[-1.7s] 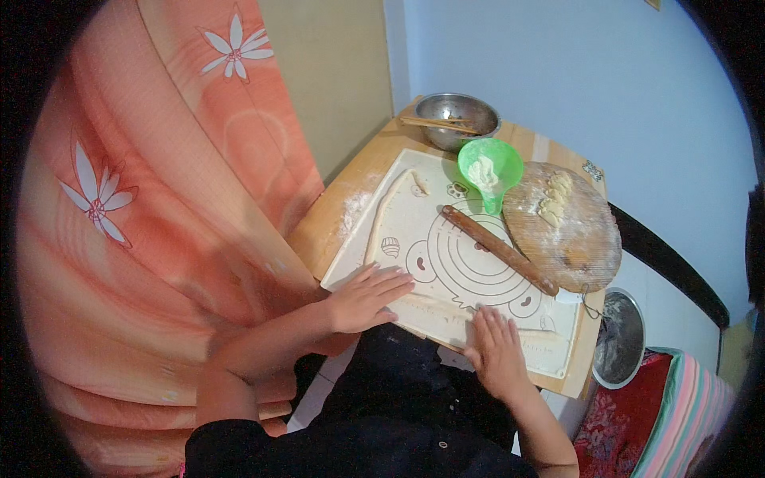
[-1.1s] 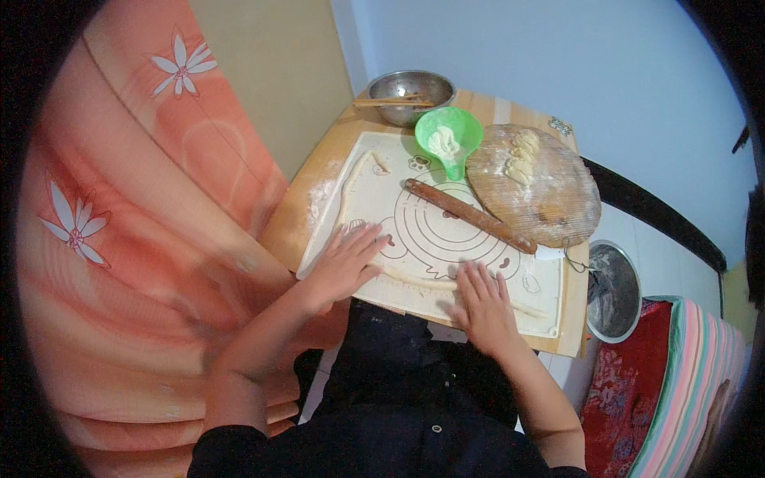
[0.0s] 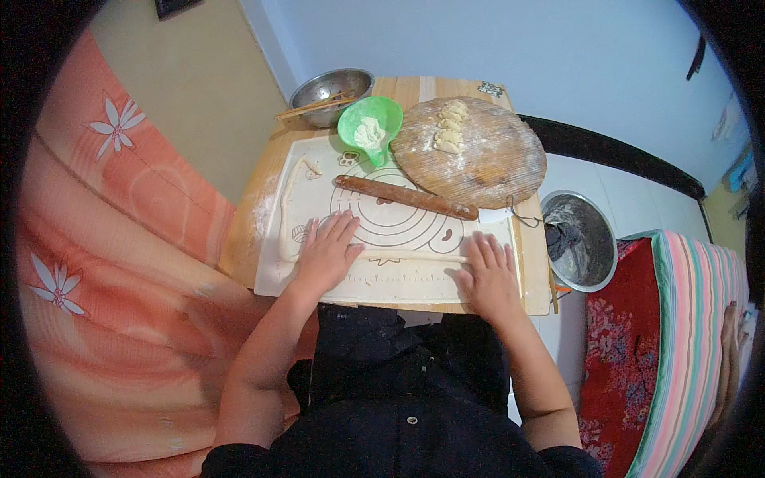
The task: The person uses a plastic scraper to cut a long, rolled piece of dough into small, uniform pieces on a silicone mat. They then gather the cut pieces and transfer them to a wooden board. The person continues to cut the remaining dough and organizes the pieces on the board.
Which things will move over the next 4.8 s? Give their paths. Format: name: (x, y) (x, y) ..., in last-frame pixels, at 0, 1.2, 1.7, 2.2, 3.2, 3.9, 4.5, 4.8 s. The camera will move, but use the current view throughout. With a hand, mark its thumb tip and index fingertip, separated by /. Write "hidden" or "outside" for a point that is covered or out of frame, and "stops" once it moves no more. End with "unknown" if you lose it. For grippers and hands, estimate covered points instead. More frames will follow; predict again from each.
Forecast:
long rope of dough: (353, 252) (346, 262) (341, 267) stops
wooden rolling pin: (406, 197) (406, 197) (406, 197) (379, 197) stops
left hand: (359, 249)/(354, 220) (425, 277)/(427, 243) (410, 227)/(415, 194) (380, 205)/(386, 189) (488, 263)/(497, 238) (476, 246)/(478, 221) (473, 224)/(471, 209) (466, 247)/(461, 217)
right hand: (459, 277)/(473, 242) (451, 287)/(464, 248) (513, 263)/(517, 240) (501, 229)/(505, 207) (497, 223)/(501, 216) (497, 232)/(503, 212) (497, 222)/(504, 209) (465, 267)/(473, 236)

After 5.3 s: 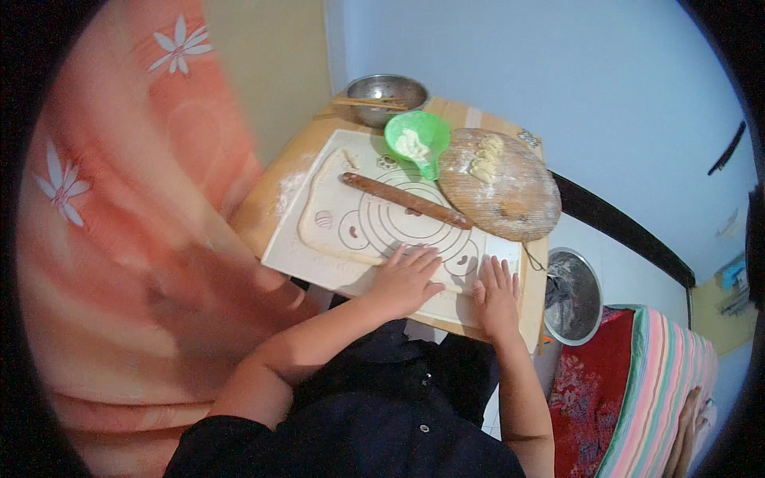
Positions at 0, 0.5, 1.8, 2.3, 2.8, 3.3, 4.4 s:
white plastic dough scraper: (502, 251) (499, 247) (495, 233) (493, 257) (530, 280) (529, 312) (529, 315)
left hand: (438, 287)/(438, 257) (481, 231)/(481, 232) (489, 288)/(495, 242) (483, 275)/(485, 245) (490, 271)/(494, 249) (483, 285)/(484, 274) (483, 285)/(495, 274)
right hand: (474, 286)/(488, 260) (544, 238)/(536, 237) (524, 248)/(529, 240) (480, 281)/(501, 265) (530, 276)/(540, 284) (533, 310)/(540, 317) (536, 315)/(541, 319)

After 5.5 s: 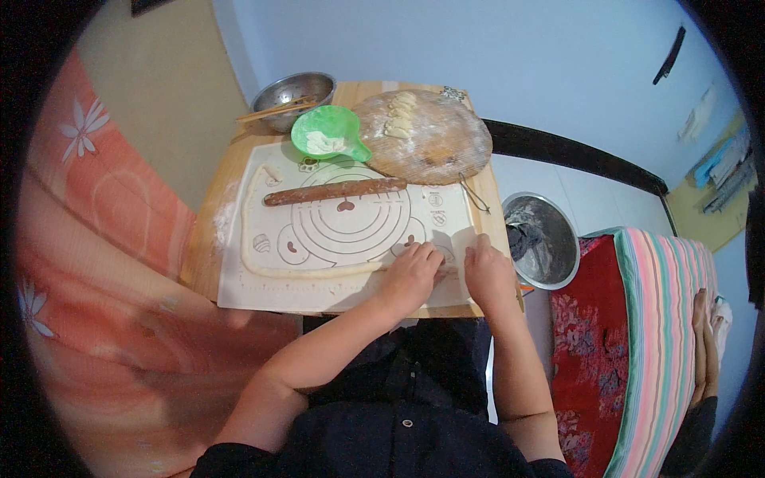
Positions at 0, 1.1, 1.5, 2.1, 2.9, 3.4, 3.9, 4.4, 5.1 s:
long rope of dough: (293, 274) (291, 274) (292, 275) (289, 275) (285, 273) (279, 274) (275, 272) (272, 272) (267, 270)
white plastic dough scraper: (466, 257) (457, 255) (453, 239) (441, 245) (436, 248) (434, 240) (432, 231) (421, 246) (411, 241)
left hand: (434, 274)/(438, 262) (430, 270)/(432, 265) (431, 269)/(432, 260) (428, 262)/(424, 258) (417, 270)/(417, 264) (412, 262)/(409, 255) (404, 259)/(401, 253) (401, 270)/(402, 261) (397, 259)/(393, 254)
right hand: (469, 249)/(479, 249) (465, 251)/(475, 252) (460, 232)/(470, 234) (444, 238)/(454, 238) (442, 241)/(452, 242) (438, 231)/(448, 229) (434, 220)/(445, 219) (426, 240)/(437, 238) (417, 234)/(427, 232)

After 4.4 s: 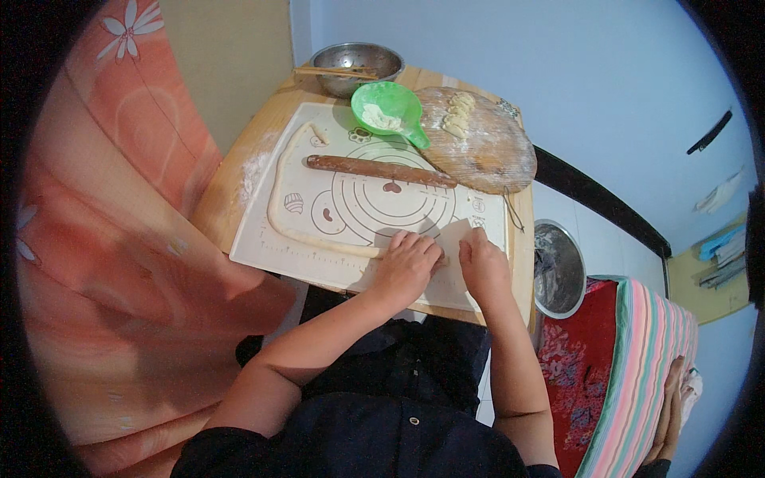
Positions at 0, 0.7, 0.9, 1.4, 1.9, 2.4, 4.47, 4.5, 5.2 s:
long rope of dough: (294, 235) (289, 232) (283, 233) (284, 231) (282, 230) (281, 229) (277, 220) stops
white plastic dough scraper: (455, 246) (448, 239) (444, 231) (443, 239) (444, 228) (430, 232) (426, 219) (426, 220) (406, 225)
left hand: (431, 265)/(435, 256) (430, 253)/(427, 248) (423, 253)/(423, 245) (415, 262)/(418, 254) (412, 260)/(415, 249) (410, 255)/(412, 244) (394, 253)/(392, 242) (394, 254)/(392, 244) (383, 259)/(385, 245)
right hand: (463, 242)/(472, 243) (456, 233)/(465, 235) (451, 221)/(460, 222) (451, 234)/(461, 234) (451, 219)/(461, 219) (435, 224)/(446, 226) (431, 208)/(441, 210) (432, 209)/(442, 211) (412, 218)/(424, 218)

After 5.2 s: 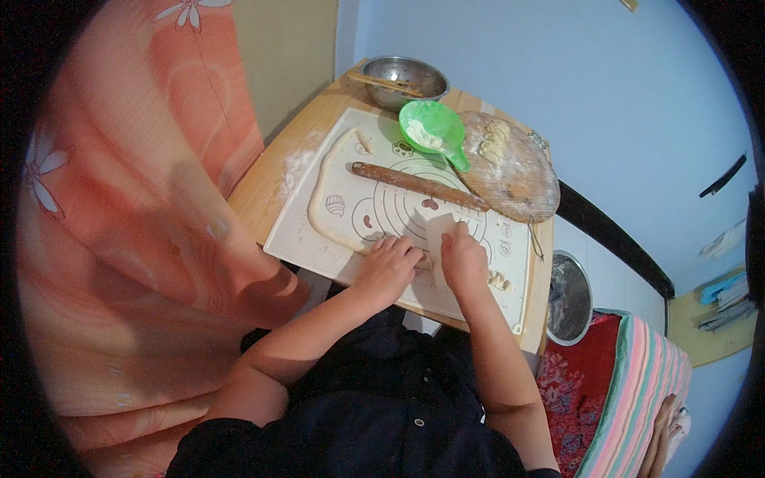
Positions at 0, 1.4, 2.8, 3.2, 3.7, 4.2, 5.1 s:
long rope of dough: (312, 217) (336, 208) (335, 204) (333, 204) (333, 199) stops
white plastic dough scraper: (439, 241) (458, 251) (439, 235) (438, 244) (429, 249) (443, 246) (436, 235)
left hand: (413, 271)/(417, 257) (423, 280)/(428, 267) (415, 267)/(417, 255) (412, 275)/(415, 265) (382, 272)/(385, 249) (418, 278)/(420, 266) (407, 276)/(408, 262)
right hand: (445, 235)/(456, 237) (466, 244)/(476, 245) (445, 226)/(455, 228) (446, 241)/(457, 241) (435, 244)/(447, 242) (451, 239)/(461, 239) (444, 227)/(454, 229)

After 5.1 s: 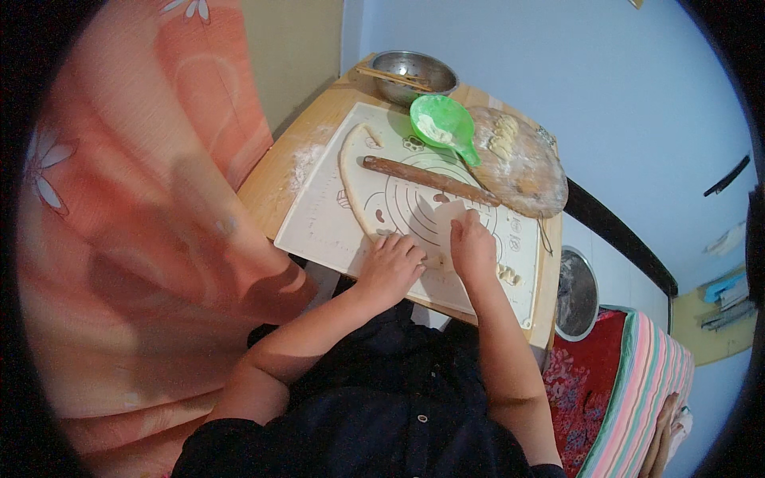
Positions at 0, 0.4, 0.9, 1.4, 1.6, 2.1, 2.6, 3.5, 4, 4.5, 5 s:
long rope of dough: (348, 189) (347, 187) (347, 182) (345, 181) (344, 178) (345, 180) (345, 179) (345, 176) (346, 178) (343, 174) (347, 169)
white plastic dough scraper: (447, 229) (440, 242) (448, 231) (431, 235) (428, 222) (430, 236) (433, 225) (425, 217) (410, 233) (479, 202) (564, 273)
left hand: (418, 270)/(419, 256) (415, 273)/(419, 260) (416, 266)/(414, 253) (413, 257)/(412, 248) (405, 255)/(406, 245) (398, 265)/(404, 252) (404, 266)/(405, 252) (392, 257)/(393, 244) (385, 263)/(395, 245) (398, 267)/(399, 257) (425, 249)/(433, 254)
right hand: (455, 222)/(465, 223) (448, 239)/(458, 239) (455, 219)/(465, 222) (437, 229)/(447, 230) (435, 212)/(445, 214) (436, 229)/(448, 230) (438, 214)/(449, 215) (429, 205)/(440, 206) (416, 226)/(428, 227) (487, 196)/(495, 204) (579, 273)/(578, 269)

